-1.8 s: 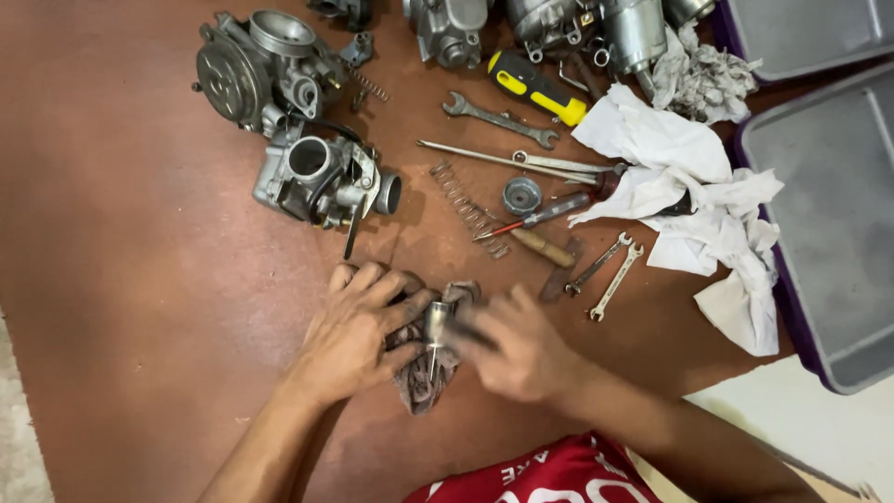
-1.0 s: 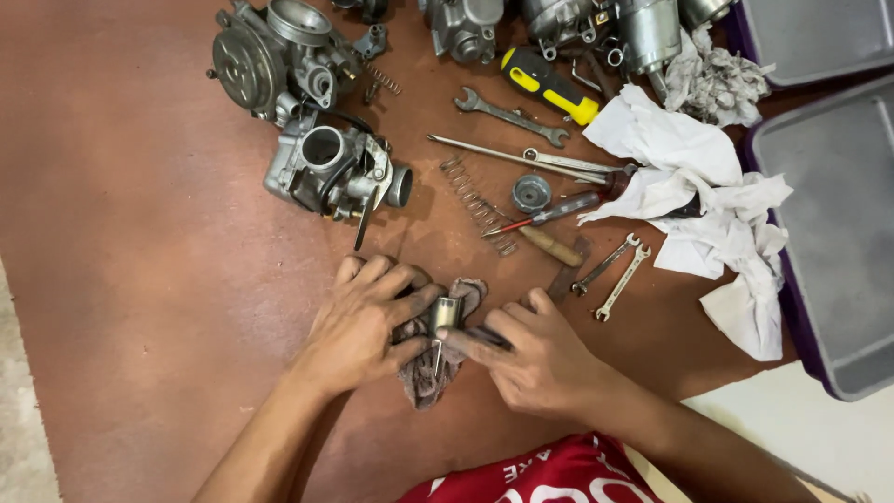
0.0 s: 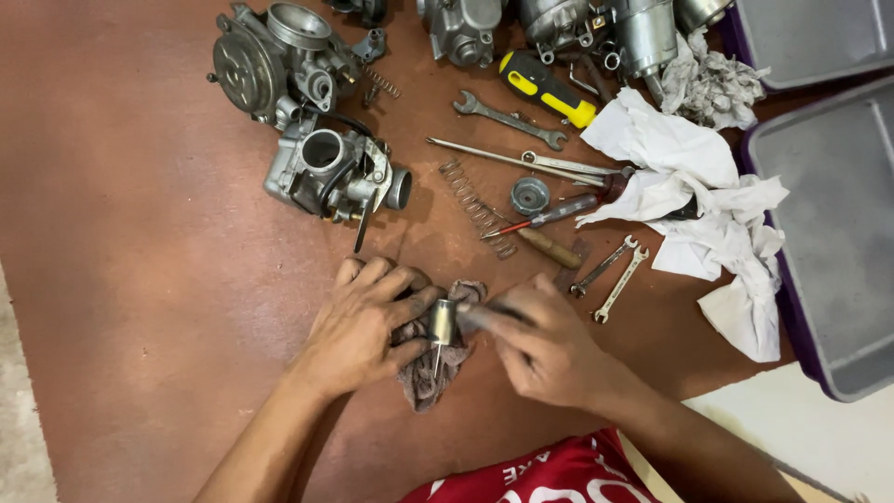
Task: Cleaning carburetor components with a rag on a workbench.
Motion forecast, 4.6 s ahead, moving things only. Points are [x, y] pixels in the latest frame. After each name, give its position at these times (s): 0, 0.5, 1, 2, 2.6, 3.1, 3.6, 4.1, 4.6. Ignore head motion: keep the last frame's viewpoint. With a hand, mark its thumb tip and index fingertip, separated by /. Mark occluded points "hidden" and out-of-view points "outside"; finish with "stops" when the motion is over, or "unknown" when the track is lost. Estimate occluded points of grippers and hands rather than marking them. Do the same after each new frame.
metal carburetor slide with needle: [443, 321] [445, 318] [443, 316] [443, 317] [444, 312] [446, 291] [452, 306] [455, 300] [450, 315]
dirty gray-brown rag: [426, 376] [427, 377] [424, 373] [425, 373] [434, 361] [448, 353] [454, 367] [454, 361] [457, 378]
small dark piece of sandpaper: [500, 312] [474, 338] [471, 349] [473, 350] [485, 309] [508, 330] [497, 325] [517, 335] [505, 347]
left hand: [424, 343]/[433, 300] [422, 346]/[433, 299] [418, 344]/[435, 289] [417, 339]/[437, 290] [435, 342]/[431, 287] [449, 320]/[421, 282] [453, 334]/[440, 293] [450, 330]/[431, 297] [458, 344]/[430, 290]
right hand: [498, 326]/[466, 309] [485, 358]/[450, 331] [467, 360]/[441, 333] [460, 357]/[438, 332] [474, 325]/[462, 308] [487, 323]/[484, 307] [480, 321]/[469, 296] [498, 325]/[491, 313] [481, 335]/[476, 318]

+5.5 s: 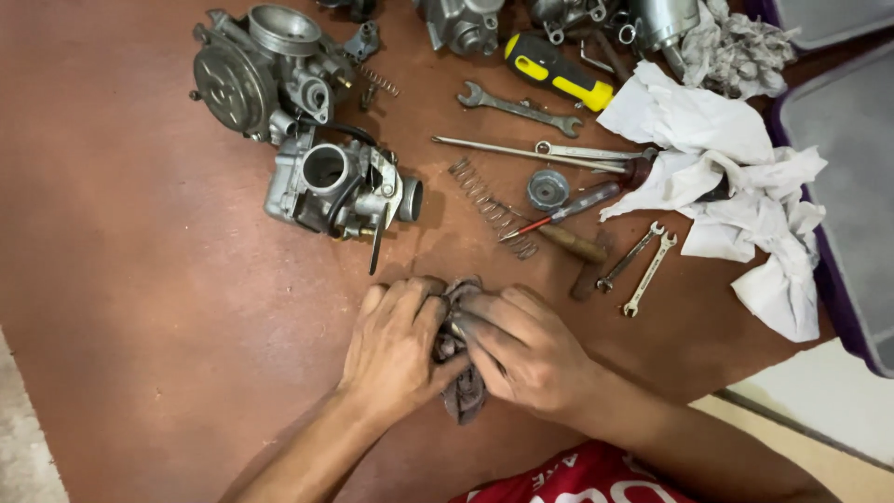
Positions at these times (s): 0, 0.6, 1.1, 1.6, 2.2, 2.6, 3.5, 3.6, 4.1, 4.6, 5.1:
right hand: [464, 335]/[457, 316] [461, 334]/[448, 315] [461, 338]/[450, 317] [451, 323]/[447, 319] [469, 328]/[458, 305] [477, 332]/[463, 311] [466, 320]/[456, 301] [478, 333]/[465, 310] stops

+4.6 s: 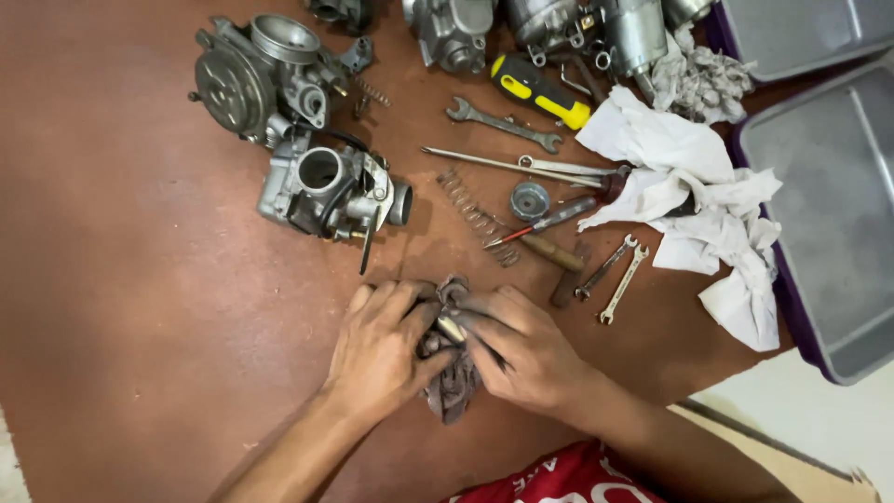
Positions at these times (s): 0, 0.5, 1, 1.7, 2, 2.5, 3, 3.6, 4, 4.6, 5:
dirty gray-brown rag: [450, 386] [448, 385] [447, 387] [449, 384] [441, 390] [426, 384] stops
small dark piece of sandpaper: [487, 349] [487, 349] [487, 350] [485, 315] [493, 319] [511, 340] [531, 322] [495, 319] [510, 297] [476, 308] [479, 304]
left hand: [445, 355]/[440, 312] [445, 354]/[438, 310] [443, 356]/[438, 313] [444, 358]/[436, 308] [425, 355]/[447, 294] [404, 347]/[437, 276] [414, 348]/[437, 272] [415, 346]/[439, 277] [415, 348]/[440, 275] [422, 352]/[440, 280] [417, 346]/[427, 265]
right hand: [466, 338]/[454, 316] [463, 335]/[454, 314] [463, 336]/[454, 317] [477, 314]/[457, 286] [479, 316]/[467, 286] [487, 330]/[483, 306] [517, 311]/[501, 290] [482, 328]/[446, 313] [503, 317]/[467, 280] [470, 329]/[450, 311] [470, 327]/[452, 308]

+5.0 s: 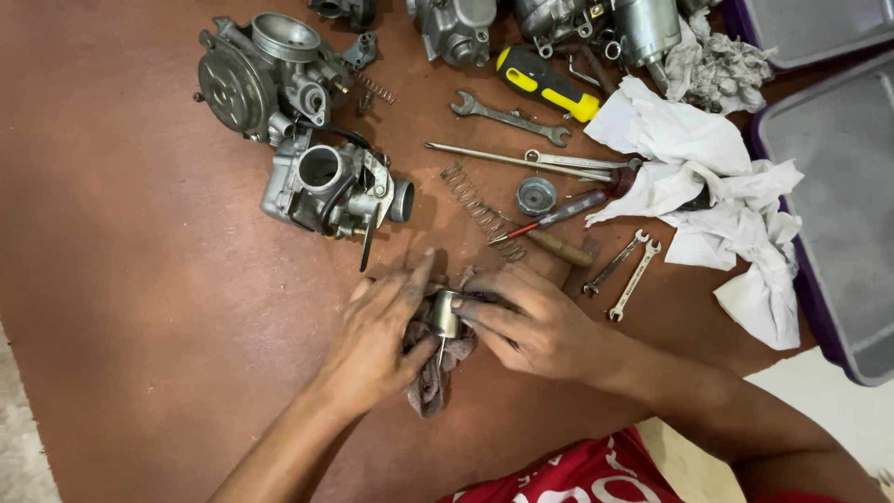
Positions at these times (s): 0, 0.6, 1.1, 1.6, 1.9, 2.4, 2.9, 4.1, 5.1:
small dark piece of sandpaper: [482, 298] [479, 325] [482, 326] [482, 325] [470, 329] [475, 333] [481, 337] [479, 345] [472, 350]
left hand: [423, 339]/[432, 258] [433, 342]/[444, 287] [427, 343]/[445, 287] [428, 347]/[449, 286] [430, 342]/[445, 287] [439, 341]/[441, 290] [451, 348]/[447, 284] [439, 347]/[442, 288] [439, 348]/[438, 290]
right hand: [474, 320]/[454, 301] [465, 349]/[451, 323] [476, 360]/[446, 330] [480, 351]/[445, 313] [466, 404]/[445, 330] [458, 387]/[457, 306] [471, 384]/[471, 301] [457, 373]/[455, 295] [469, 388]/[462, 320]

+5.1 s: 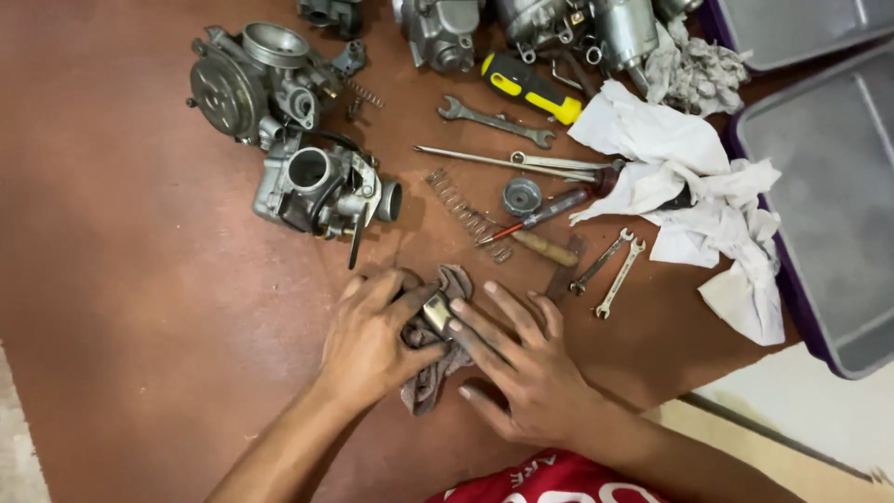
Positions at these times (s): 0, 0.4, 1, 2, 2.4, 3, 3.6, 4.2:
dirty gray-brown rag: [429, 372] [421, 374] [430, 371] [431, 370] [429, 370] [423, 374] [425, 378] [435, 393]
small dark piece of sandpaper: [464, 352] [462, 354] [501, 343] [501, 367] [502, 362] [499, 345] [504, 305] [513, 322]
right hand: [462, 389]/[454, 322] [443, 366]/[435, 301] [489, 338]/[463, 307] [478, 358]/[484, 343] [482, 361]/[482, 336] [482, 338]/[471, 316] [489, 315]/[481, 298] [490, 323]/[485, 314]

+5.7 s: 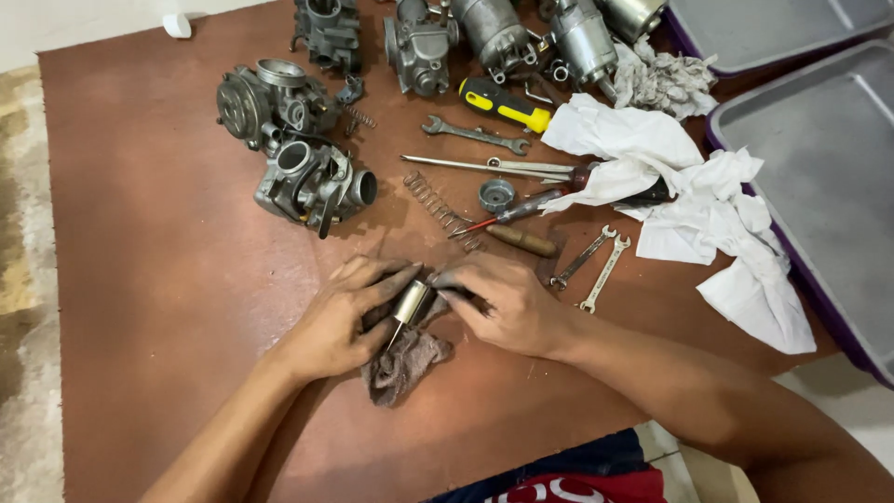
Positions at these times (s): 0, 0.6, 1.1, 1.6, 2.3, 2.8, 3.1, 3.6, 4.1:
small dark piece of sandpaper: [471, 298] [459, 299] [456, 297] [454, 313] [457, 312] [453, 318] [452, 311] [459, 293] [446, 317]
right hand: [444, 288]/[438, 283] [438, 287]/[433, 286] [432, 279]/[427, 279] [436, 296]/[427, 296] [437, 303]/[434, 299] [431, 308]/[426, 303] [425, 298]/[427, 290] [437, 286]/[430, 278] [426, 309]/[420, 303]

